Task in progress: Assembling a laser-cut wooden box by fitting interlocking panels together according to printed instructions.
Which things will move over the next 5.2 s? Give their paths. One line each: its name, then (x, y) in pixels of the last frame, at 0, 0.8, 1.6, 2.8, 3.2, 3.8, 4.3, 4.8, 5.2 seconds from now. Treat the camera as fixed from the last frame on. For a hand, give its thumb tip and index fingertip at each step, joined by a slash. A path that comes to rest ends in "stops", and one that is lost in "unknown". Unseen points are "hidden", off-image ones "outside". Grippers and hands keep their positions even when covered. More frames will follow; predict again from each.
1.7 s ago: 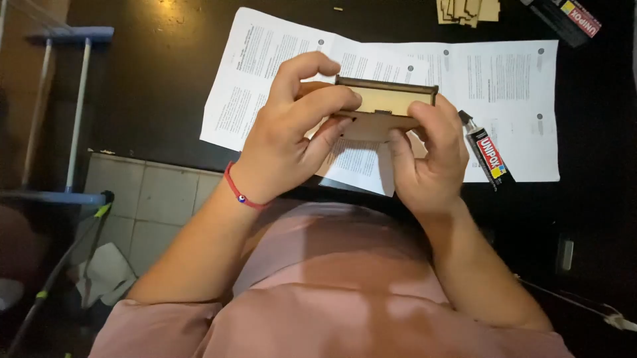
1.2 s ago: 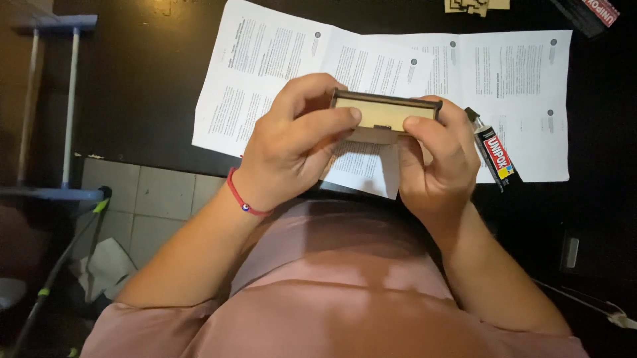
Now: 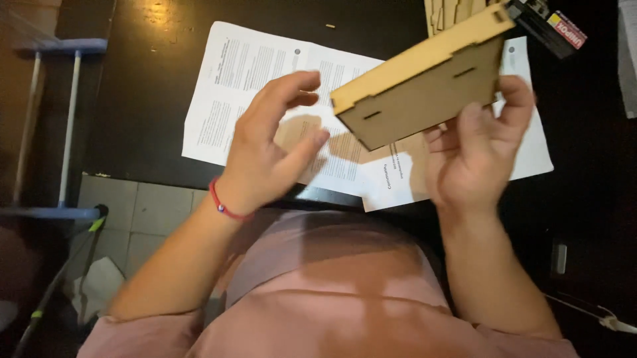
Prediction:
engraved wooden box with hinged lid: (423, 82) (387, 141) (409, 134) (407, 169) (419, 160) (406, 155) (205, 40) (207, 31) (227, 32)
left hand: (322, 128)/(314, 79) (360, 157)/(358, 108) (375, 169)/(339, 132) (373, 149)/(361, 125) (394, 224)/(402, 208) (363, 212)/(389, 199) (185, 72)/(190, 51) (194, 69)/(212, 41) (229, 87)/(241, 63)
right hand: (469, 105)/(499, 88) (441, 152)/(451, 127) (422, 127)/(437, 93) (465, 152)/(389, 90) (478, 159)/(391, 99) (452, 164)/(376, 97) (397, 171)/(362, 115) (373, 265)/(365, 274) (349, 215)/(334, 206)

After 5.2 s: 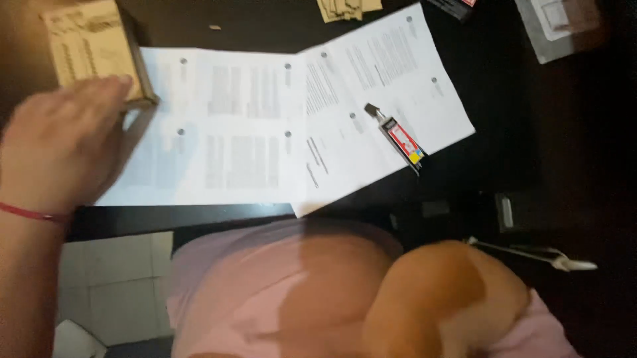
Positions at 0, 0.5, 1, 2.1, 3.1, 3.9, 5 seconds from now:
engraved wooden box with hinged lid: (99, 55) (97, 72) (97, 72) (108, 63) outside outside (217, 129)
left hand: (123, 115)/(129, 86) (227, 202)/(243, 204) (280, 225)/(269, 116) (62, 56)/(81, 75) outside outside (170, 144)/(126, 68)
right hand: (269, 232)/(254, 225) (279, 202)/(269, 173) (305, 213)/(301, 138) (134, 48)/(119, 58) (86, 5)/(67, 2) (261, 173)/(250, 144) (258, 182)/(277, 30)

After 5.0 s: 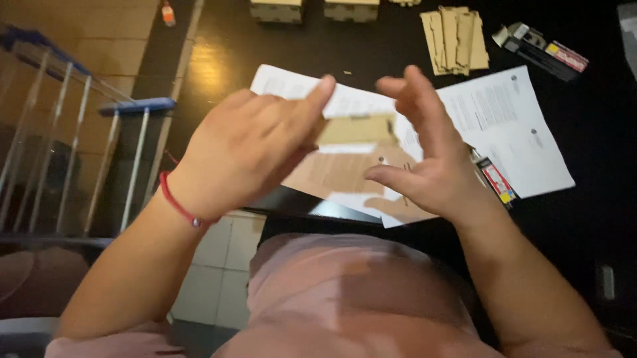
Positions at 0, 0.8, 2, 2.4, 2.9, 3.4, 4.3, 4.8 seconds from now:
engraved wooden box with hinged lid: (348, 131) (375, 224) (349, 239) (383, 189) (372, 166) (368, 175) (411, 181) (382, 197)
left hand: (314, 137)/(323, 84) (353, 245)/(341, 200) (311, 249)/(353, 197) (360, 236)/(361, 134) (382, 218)/(356, 158) (379, 235)/(363, 191) (390, 250)/(381, 233) (388, 257)/(384, 230)
right hand: (365, 174)/(409, 72) (436, 255)/(445, 206) (473, 268)/(462, 221) (488, 174)/(467, 149) (426, 127)/(401, 144) (394, 139)/(388, 148) (396, 151)/(388, 157) (386, 155)/(369, 164)

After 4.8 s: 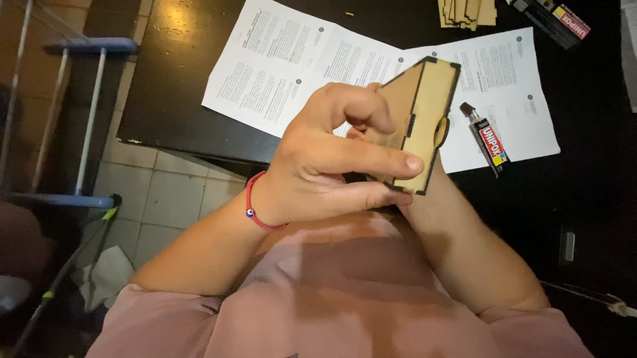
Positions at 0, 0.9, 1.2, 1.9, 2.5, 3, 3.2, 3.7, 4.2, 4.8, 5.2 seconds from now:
engraved wooden box with hinged lid: (420, 124) (394, 149) (391, 148) (393, 168) (386, 167) (380, 171) (366, 171) (383, 154) (396, 126) (290, 52) (297, 63)
left hand: (409, 198)/(414, 165) (407, 207)/(418, 73) (417, 220)/(399, 51) (414, 234)/(425, 95) (408, 178)/(429, 146) (400, 177)/(420, 164) (369, 118)/(397, 126) (412, 207)/(381, 78) (422, 187)/(380, 44) (316, 74)/(269, 6) (304, 69)/(283, 12)
right hand: (398, 101)/(378, 110) (387, 77)/(369, 107) (404, 62)/(363, 108) (393, 77)/(366, 99) (400, 88)/(379, 93) (385, 91)/(374, 96) (376, 92)/(359, 108) (366, 82)/(353, 119) (383, 74)/(344, 101) (415, 100)/(368, 82) (367, 137)/(376, 117)

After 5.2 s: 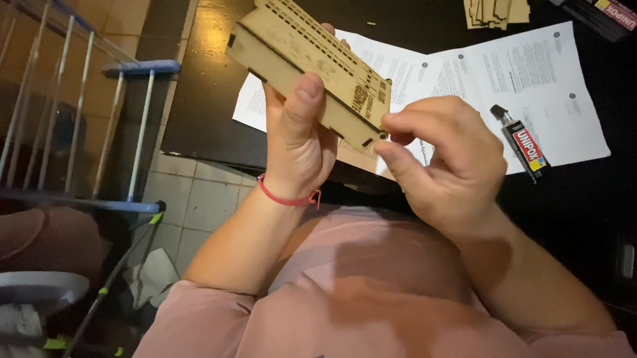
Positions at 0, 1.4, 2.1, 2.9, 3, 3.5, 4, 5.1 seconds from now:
engraved wooden box with hinged lid: (311, 75) (300, 87) (301, 101) (293, 116) (290, 115) (285, 106) (286, 103) (299, 112)
left hand: (315, 80)/(298, 28) (308, 121)/(278, 45) (296, 154)/(306, 54) (285, 132)/(278, 18) (283, 138)/(277, 20) (279, 160)/(298, 67) (286, 148)/(309, 60) (319, 175)/(360, 137)
right hand: (379, 142)/(389, 122) (386, 194)/(463, 41) (351, 203)/(462, 44) (337, 230)/(474, 79) (333, 228)/(469, 73) (342, 201)/(428, 64) (379, 169)/(375, 185) (410, 193)/(401, 197)

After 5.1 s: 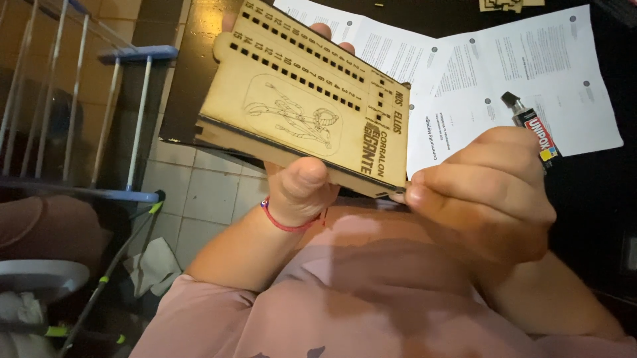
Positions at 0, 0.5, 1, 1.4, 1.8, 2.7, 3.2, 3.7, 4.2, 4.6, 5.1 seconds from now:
engraved wooden box with hinged lid: (307, 99) (299, 92) (297, 80) (299, 81) (305, 82) (315, 81) (320, 82) (337, 115) (357, 143) (367, 137) outside
left hand: (326, 166)/(368, 127) (304, 148)/(318, 55) (298, 100)/(290, 41) (317, 103)/(284, 61) (314, 92)/(283, 56) (326, 91)/(247, 32) (315, 79)/(303, 35) (316, 185)/(259, 37) (334, 214)/(334, 81) (345, 169)/(397, 79) outside
right hand: (427, 186)/(416, 190) (422, 215)/(414, 194) (381, 198)/(399, 181) (399, 141)/(394, 128) (418, 162)/(397, 148) (369, 161)/(331, 137) (394, 171)/(442, 88) (378, 196)/(441, 58) (393, 197)/(420, 103) (385, 198)/(421, 86) (465, 183)/(490, 120)

